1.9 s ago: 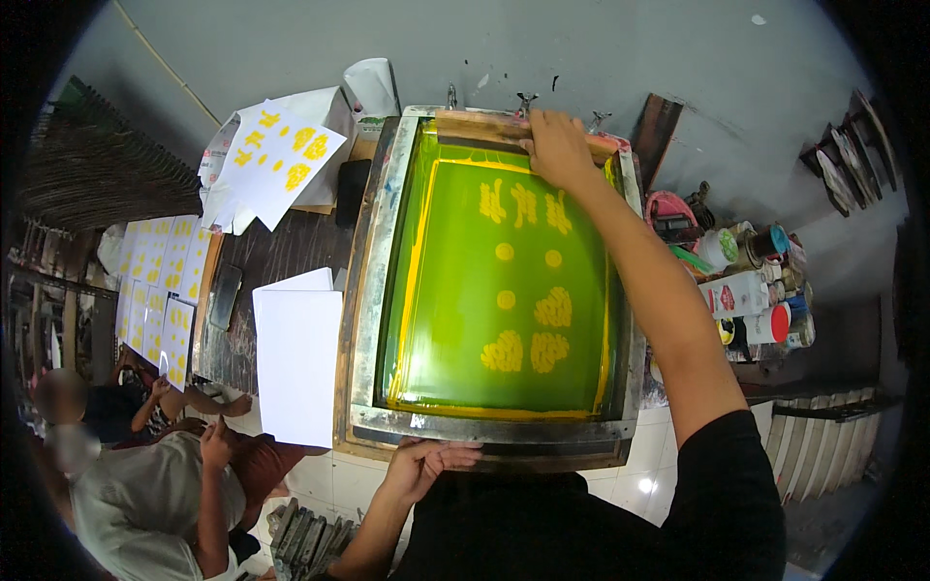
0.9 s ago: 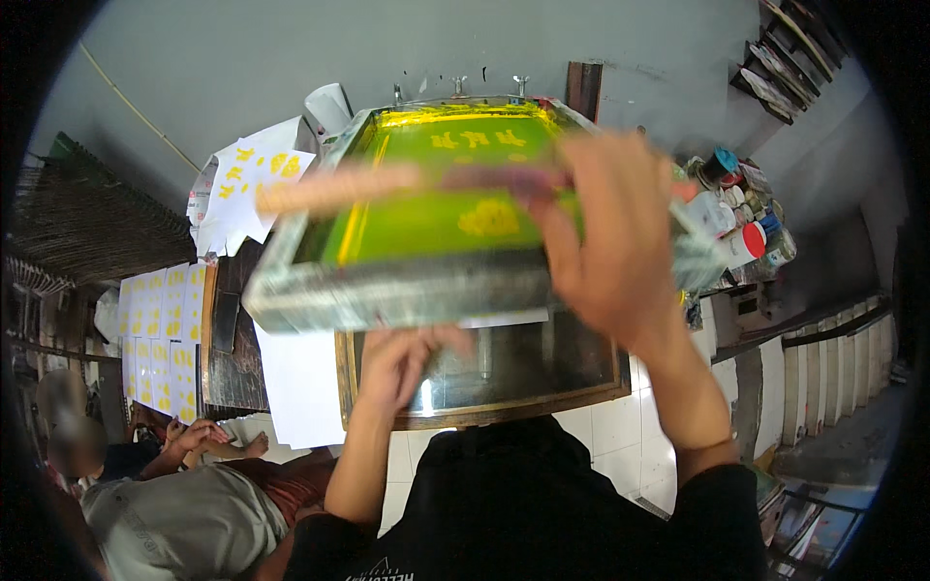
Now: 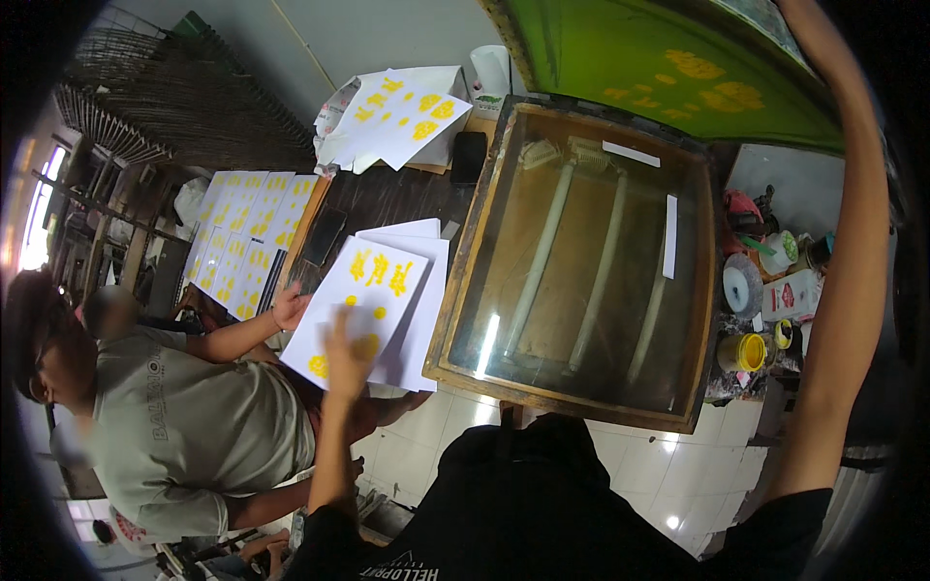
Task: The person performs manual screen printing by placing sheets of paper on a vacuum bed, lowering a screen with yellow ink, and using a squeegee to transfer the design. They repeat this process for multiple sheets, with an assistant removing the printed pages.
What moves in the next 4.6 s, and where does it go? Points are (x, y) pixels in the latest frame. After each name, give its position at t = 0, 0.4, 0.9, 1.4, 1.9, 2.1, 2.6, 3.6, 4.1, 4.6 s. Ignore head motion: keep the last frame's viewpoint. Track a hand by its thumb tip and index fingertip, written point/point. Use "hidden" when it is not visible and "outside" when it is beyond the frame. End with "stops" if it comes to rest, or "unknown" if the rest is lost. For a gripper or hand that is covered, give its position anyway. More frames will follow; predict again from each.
wooden squeegee: hidden hidden hidden hidden hidden (717, 51) (596, 318) (621, 132) (620, 121) (619, 208)
green mesh printing screen with metal frame: hidden hidden (665, 63) (650, 55) (655, 66) (647, 144) (607, 234) stops
white paper sheet: (356, 312) (285, 304) hidden hidden hidden hidden hidden hidden hidden hidden
white paper sheet: (416, 320) (393, 301) (461, 318) (595, 252) (607, 239) (656, 249) hidden hidden hidden hidden
left hand: (368, 345)/(350, 311) (395, 363)/(402, 349) (505, 280)/(491, 239) (658, 230)/(649, 191) (678, 197)/(659, 156) (629, 200)/(630, 180) (533, 363)/(552, 366) (515, 388)/(536, 399) (520, 382)/(542, 392) (527, 369)/(546, 379)

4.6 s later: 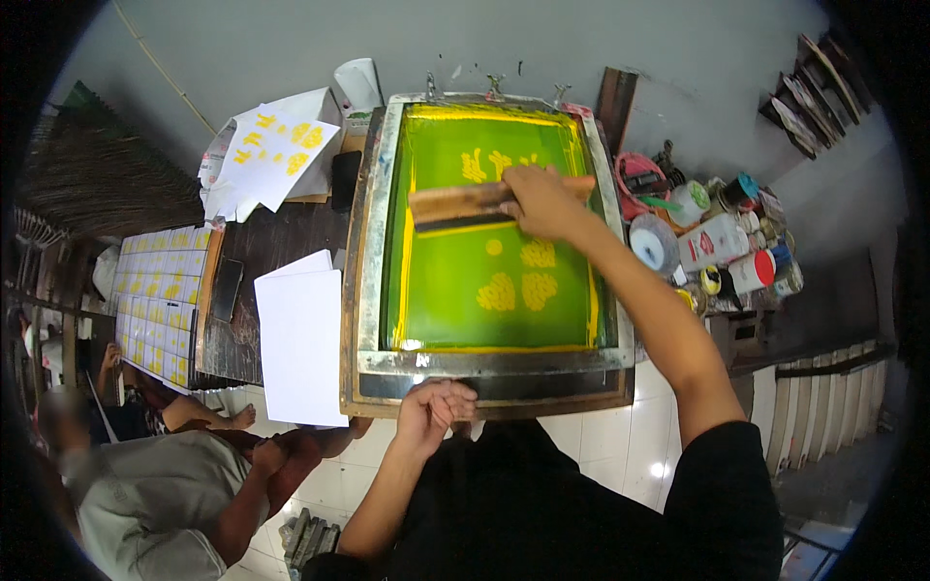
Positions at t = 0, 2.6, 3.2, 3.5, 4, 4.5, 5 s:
wooden squeegee: (501, 200) hidden hidden hidden (574, 2) (497, 318) (500, 228)
green mesh printing screen with metal frame: (494, 225) (541, 40) (519, 34) (512, 32) (512, 98) (496, 231) (496, 231)
white paper sheet: (301, 347) (387, 324) (477, 257) (487, 240) (528, 235) hidden hidden
left hand: (441, 383)/(463, 389) (462, 408)/(461, 381) (532, 227)/(517, 185) (549, 208)/(532, 167) (518, 186)/(503, 155) (449, 380)/(463, 375) (445, 395)/(465, 398)
right hand: (506, 209)/(509, 188) outside outside outside (617, 26)/(617, 4) (498, 337)/(508, 303) (504, 241)/(508, 215)

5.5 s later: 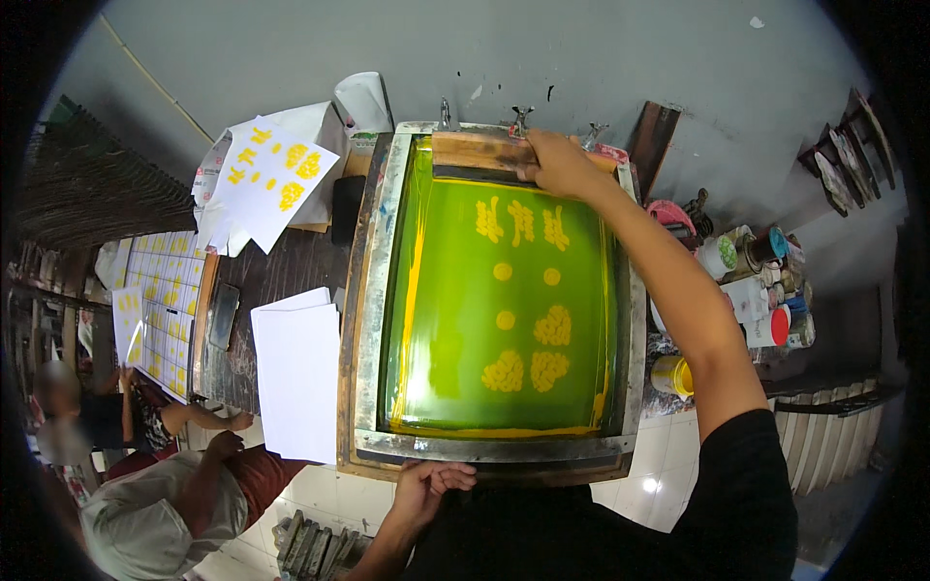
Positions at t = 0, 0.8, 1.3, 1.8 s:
wooden squeegee: (520, 157) (521, 310) (538, 397) hidden
green mesh printing screen with metal frame: (504, 293) (504, 293) (529, 287) (565, 86)
left hand: (439, 466)/(458, 468) (442, 452)/(460, 448) (432, 438)/(463, 424) (359, 370)/(338, 348)
right hand: (525, 169)/(530, 143) (522, 323)/(531, 302) (590, 405)/(615, 393) unknown

